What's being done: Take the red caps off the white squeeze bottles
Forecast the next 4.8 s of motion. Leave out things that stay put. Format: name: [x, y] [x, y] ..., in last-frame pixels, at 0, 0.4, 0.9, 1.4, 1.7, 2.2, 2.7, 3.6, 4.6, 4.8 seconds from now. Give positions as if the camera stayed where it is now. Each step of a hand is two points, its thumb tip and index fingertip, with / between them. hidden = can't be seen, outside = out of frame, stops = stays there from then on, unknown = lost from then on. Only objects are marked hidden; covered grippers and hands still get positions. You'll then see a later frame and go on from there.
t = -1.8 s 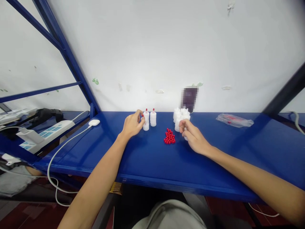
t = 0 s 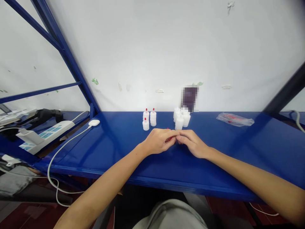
white plastic bottle-shaped nozzle stack: [179, 124] [179, 124] [179, 124] [179, 124] [179, 124] [181, 128] [183, 132] [182, 135] [183, 134] [184, 133]
white nozzle lid with red cap: hidden hidden [142, 115] [145, 118] [145, 118] [146, 121] stops
left hand: [174, 139]/[180, 136] [178, 141]/[181, 139] [144, 113]/[144, 113] [145, 118]/[144, 117] [146, 118]/[145, 114] [165, 135]/[168, 132] [164, 134]/[165, 133] [176, 137]/[174, 135] [141, 113]/[141, 115] [143, 114]/[143, 115]
right hand: [177, 136]/[175, 143] [178, 137]/[176, 141] [187, 124]/[188, 117] [183, 119]/[181, 111] [182, 120]/[177, 117] [181, 122]/[180, 122] [180, 125]/[176, 126] [175, 137]/[172, 140] [177, 129]/[180, 138] [173, 134]/[179, 139]

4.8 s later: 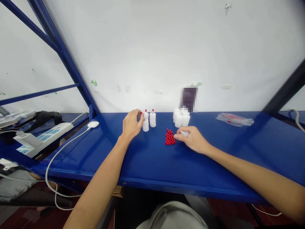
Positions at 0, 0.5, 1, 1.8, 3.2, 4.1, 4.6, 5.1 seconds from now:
left hand: [143, 115]/[143, 116] [152, 120]/[152, 120] [166, 131]/[169, 129] [178, 139]/[180, 137] [159, 133]/[160, 129] [170, 128]/[171, 127] [178, 136]/[179, 135] [179, 141]/[180, 141]
right hand: [173, 135]/[179, 140] [181, 126]/[180, 136] [179, 128]/[176, 134] [176, 134]/[177, 143] [182, 133]/[179, 133] [181, 130]/[183, 140] [179, 132]/[181, 144] [178, 137]/[180, 144]

